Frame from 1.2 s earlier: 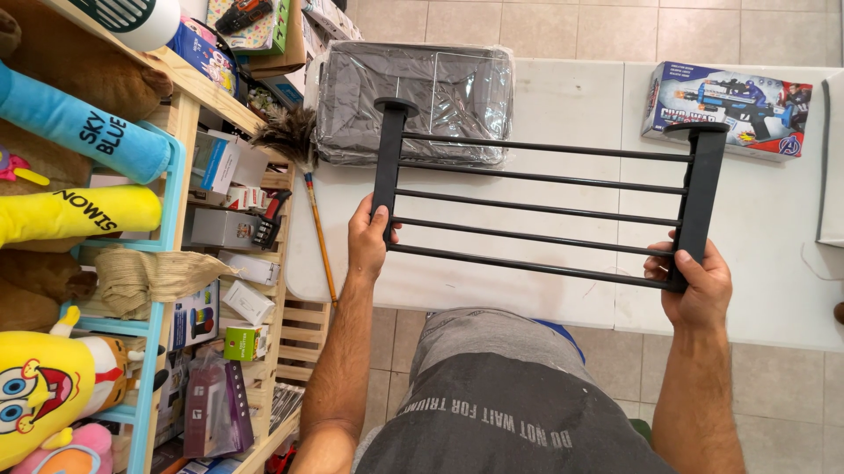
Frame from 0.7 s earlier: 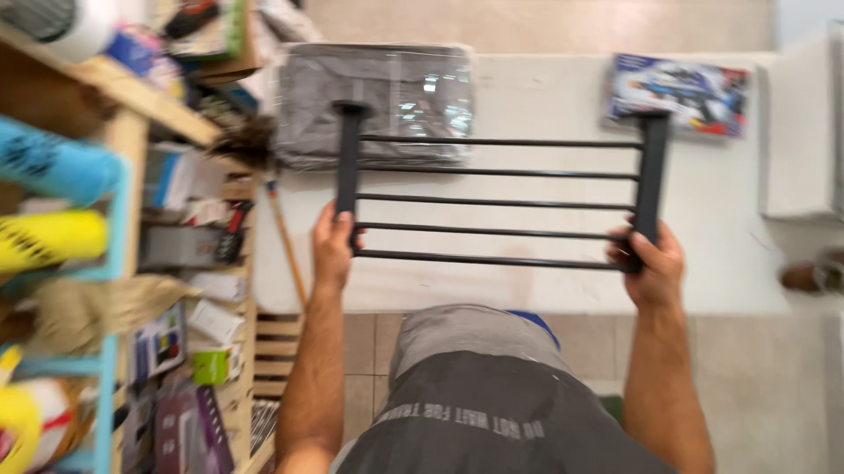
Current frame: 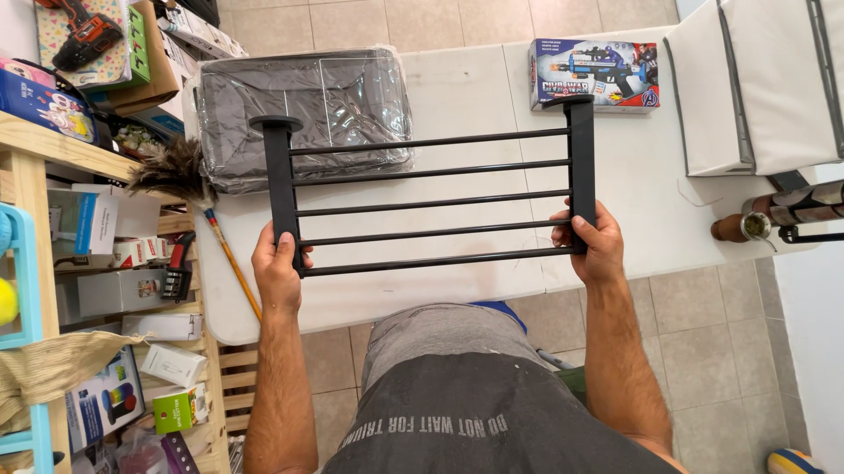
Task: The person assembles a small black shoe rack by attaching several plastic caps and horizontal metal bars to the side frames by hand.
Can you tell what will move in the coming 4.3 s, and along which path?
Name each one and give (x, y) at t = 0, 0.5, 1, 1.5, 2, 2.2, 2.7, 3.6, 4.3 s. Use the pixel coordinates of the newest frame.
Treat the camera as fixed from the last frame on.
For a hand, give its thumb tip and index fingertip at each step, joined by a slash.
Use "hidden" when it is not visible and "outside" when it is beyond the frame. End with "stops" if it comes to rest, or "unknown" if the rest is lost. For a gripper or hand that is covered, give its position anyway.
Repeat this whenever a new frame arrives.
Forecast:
black metal rack with five bars: (433, 203) (432, 204) (433, 204) (433, 205) (444, 209) (534, 197) (609, 175) (620, 206) (593, 206)
left hand: (285, 232)/(286, 215) (286, 234)/(287, 217) (286, 233)/(288, 215) (286, 233)/(287, 215) (323, 306)/(319, 209) (423, 355)/(444, 256) (456, 227)/(451, 211) stops
right hand: (575, 217)/(569, 201) (574, 218)/(569, 202) (574, 219)/(569, 203) (571, 220)/(568, 204) (524, 223)/(530, 231) (489, 233)/(490, 240) (475, 230)/(454, 243) (483, 236)/(461, 253) (479, 235)/(454, 248)

